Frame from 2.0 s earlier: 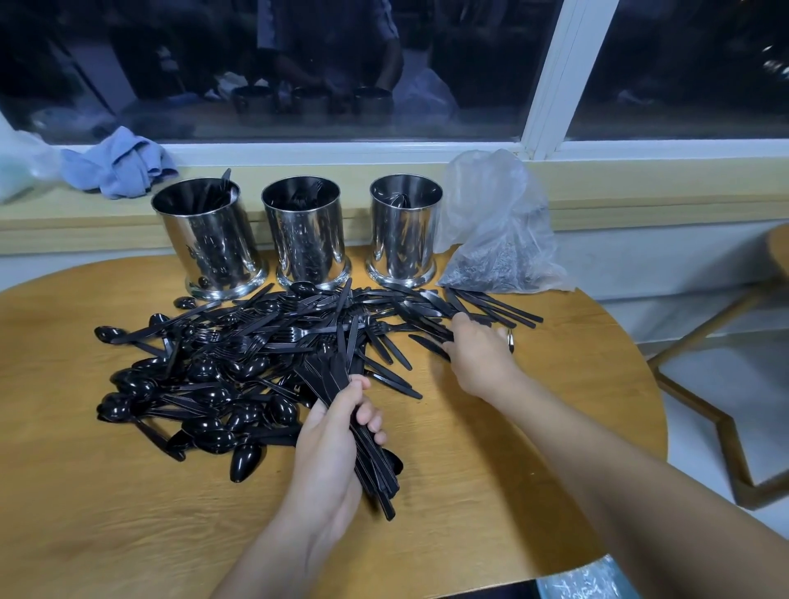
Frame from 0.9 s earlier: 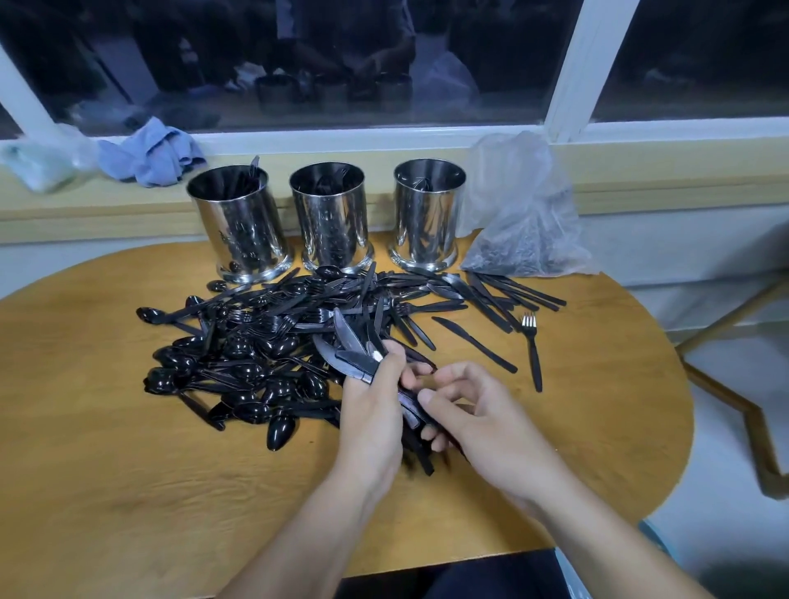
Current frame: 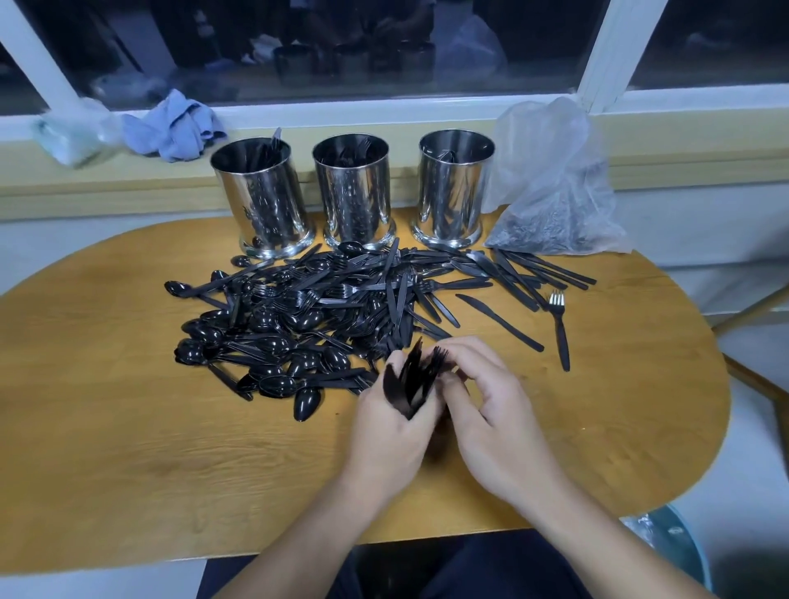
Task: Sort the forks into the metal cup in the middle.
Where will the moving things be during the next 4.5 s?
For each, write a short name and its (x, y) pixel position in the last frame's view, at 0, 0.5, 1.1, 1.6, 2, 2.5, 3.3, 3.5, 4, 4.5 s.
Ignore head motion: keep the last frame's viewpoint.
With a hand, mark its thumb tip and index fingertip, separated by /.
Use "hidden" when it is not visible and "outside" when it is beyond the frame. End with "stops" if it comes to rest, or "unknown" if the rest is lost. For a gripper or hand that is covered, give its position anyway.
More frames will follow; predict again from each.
bunch of black plastic knives: (414, 383) (429, 378) (323, 273) (232, 99) (265, 142) (259, 149) stops
bunch of black plastic knives: hidden hidden hidden hidden hidden hidden (503, 319) (501, 317) (457, 315) (422, 323)
left hand: (439, 383)/(430, 377) (438, 399)/(440, 395) (352, 273)/(341, 296) (248, 98)/(219, 107) (280, 161)/(246, 163) (247, 149)/(221, 149) (476, 316)/(484, 332) (471, 329)/(485, 344) (464, 305)/(481, 316) (425, 313)/(446, 320)
right hand: (451, 376)/(422, 365) (403, 376)/(422, 363) (345, 238)/(342, 226) (243, 192)/(267, 158) (248, 186)/(285, 150) (260, 185)/(283, 159) (510, 334)/(519, 324) (526, 339)/(529, 342) (485, 343)/(489, 351) (515, 284)/(542, 291)

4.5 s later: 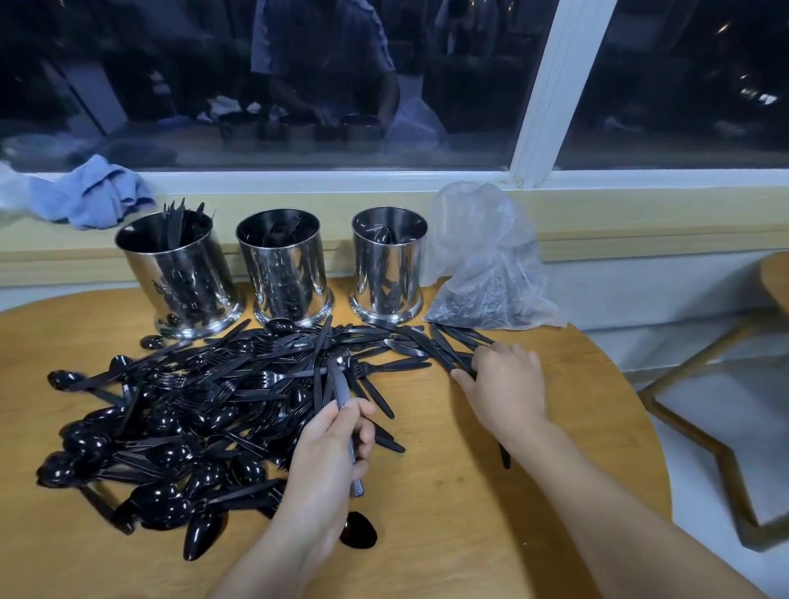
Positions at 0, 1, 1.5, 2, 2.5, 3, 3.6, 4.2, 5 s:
bunch of black plastic knives: (346, 422) (359, 427) (346, 421) (353, 435) (354, 443) (349, 447) (356, 422) (356, 429) (347, 443)
left hand: (351, 410)/(375, 417) (372, 416)/(390, 421) (349, 395)/(368, 406) (360, 414)/(379, 425) (366, 425)/(384, 436) (368, 429)/(380, 440) (354, 388)/(370, 410) (358, 400)/(375, 416) (375, 404)/(372, 421)
right hand: (452, 366)/(481, 373) (456, 401)/(447, 398) (423, 386)/(422, 397) (456, 363)/(458, 371) (442, 412)/(444, 412) (449, 427)/(446, 436) (484, 355)/(498, 351) (482, 368)/(481, 368) (414, 420)/(423, 418)

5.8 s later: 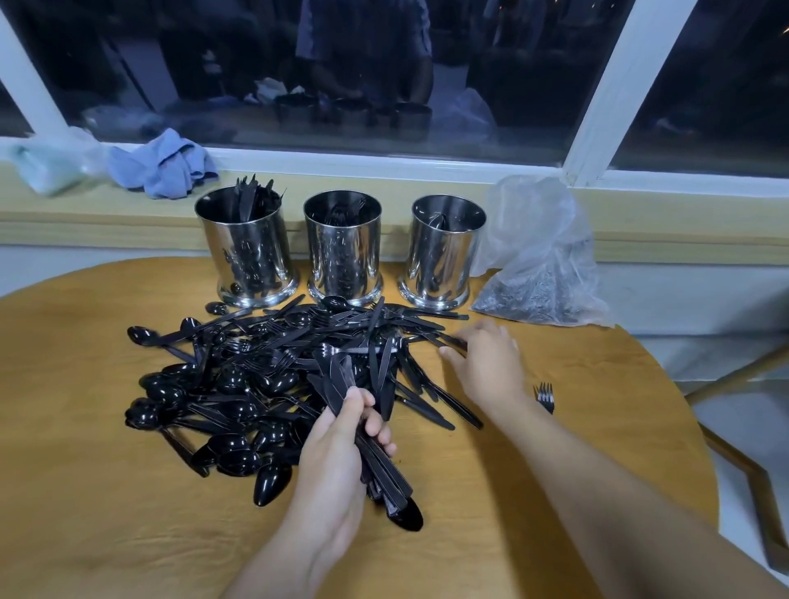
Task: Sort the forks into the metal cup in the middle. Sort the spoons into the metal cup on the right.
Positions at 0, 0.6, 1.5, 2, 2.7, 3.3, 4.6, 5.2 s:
bunch of black plastic knives: (357, 426) (360, 435) (323, 434) (315, 443) (320, 465) (277, 433) (244, 198) (238, 203)
left hand: (356, 388)/(376, 403) (361, 396)/(380, 409) (335, 399)/(350, 409) (322, 404)/(342, 417) (345, 480)/(347, 456) (314, 436)/(311, 460) (253, 205)/(224, 191) (264, 373)/(265, 388)
right hand: (443, 345)/(457, 336) (446, 362)/(464, 355) (384, 344)/(402, 371) (408, 360)/(422, 363) (277, 499)/(305, 452) (279, 440)/(286, 400) (238, 247)/(275, 225) (319, 423)/(322, 404)

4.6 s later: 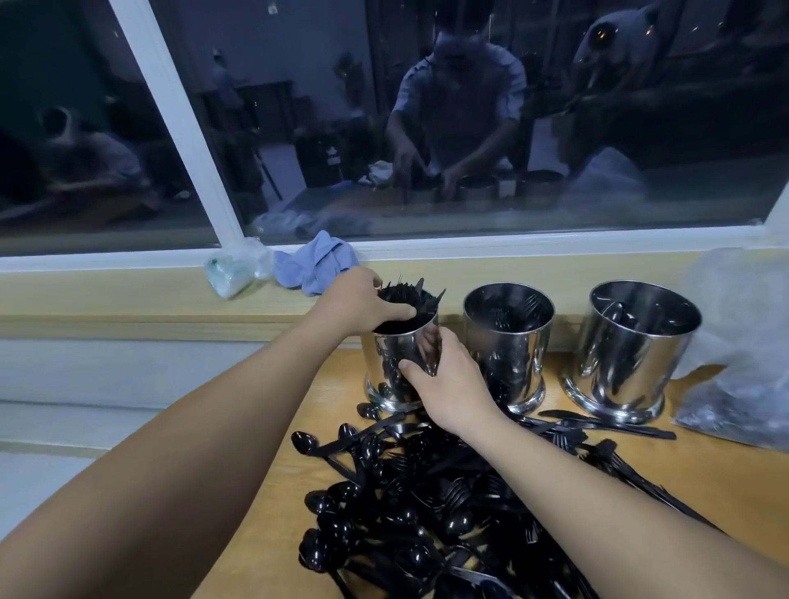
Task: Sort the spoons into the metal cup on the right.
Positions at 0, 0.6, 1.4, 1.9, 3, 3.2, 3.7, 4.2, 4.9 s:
left hand: (413, 309)/(380, 293) (472, 551)/(478, 576) outside outside outside outside outside outside outside
right hand: (402, 357)/(433, 327) outside/(542, 596) outside outside outside outside outside outside outside

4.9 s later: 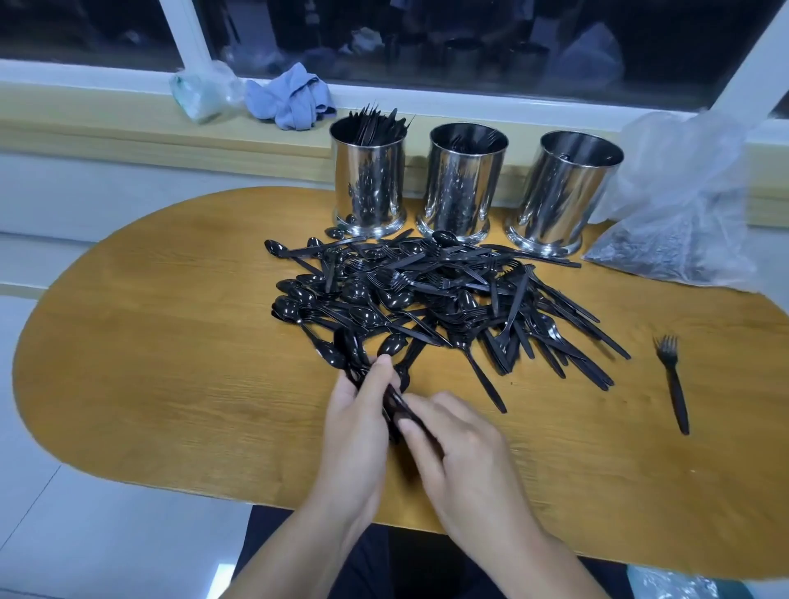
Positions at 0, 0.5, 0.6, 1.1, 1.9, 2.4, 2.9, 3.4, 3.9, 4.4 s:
bunch of black plastic spoons: (367, 374) (337, 368) (335, 370) (353, 368) (318, 366) (325, 362) (334, 361) (312, 375) (318, 374) (311, 373)
left hand: (385, 359)/(394, 373) (362, 362)/(363, 390) (371, 366)/(357, 406) (397, 366)/(382, 398) (339, 346)/(358, 372) (344, 347)/(360, 371) (379, 356)/(374, 372) (335, 350)/(342, 390) (348, 352)/(347, 383) (344, 355)/(346, 374)
right hand: (404, 420)/(395, 399) (482, 391)/(495, 373) (485, 395)/(493, 386) (480, 395)/(475, 409) (408, 335)/(432, 330) (425, 340)/(429, 351) (402, 376)/(413, 406) (409, 374)/(397, 366) (432, 379)/(434, 364) (446, 398)/(445, 391)

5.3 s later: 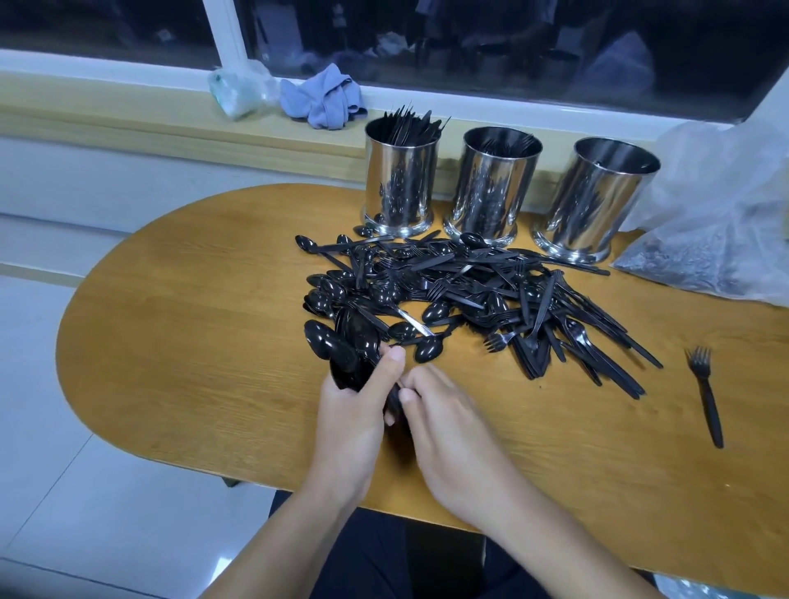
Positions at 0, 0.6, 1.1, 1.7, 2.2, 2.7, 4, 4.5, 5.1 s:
bunch of black plastic spoons: (357, 358) (304, 351) (326, 345) (323, 343) (339, 348) (312, 344) (412, 356) (466, 363) (488, 376)
left hand: (400, 354)/(394, 375) (351, 345)/(337, 372) (358, 342)/(353, 368) (355, 339)/(352, 361) (375, 358)/(368, 367) (333, 331)/(361, 365) (457, 368)/(441, 369) (486, 376)/(478, 356) (483, 393)/(482, 380)
right hand: (405, 389)/(401, 415) (467, 350)/(447, 332) (418, 315)/(415, 310) (405, 310)/(408, 316) (365, 386)/(365, 391) (439, 330)/(434, 318) (443, 378)/(447, 396) (461, 396)/(501, 311) (453, 370)/(476, 333)

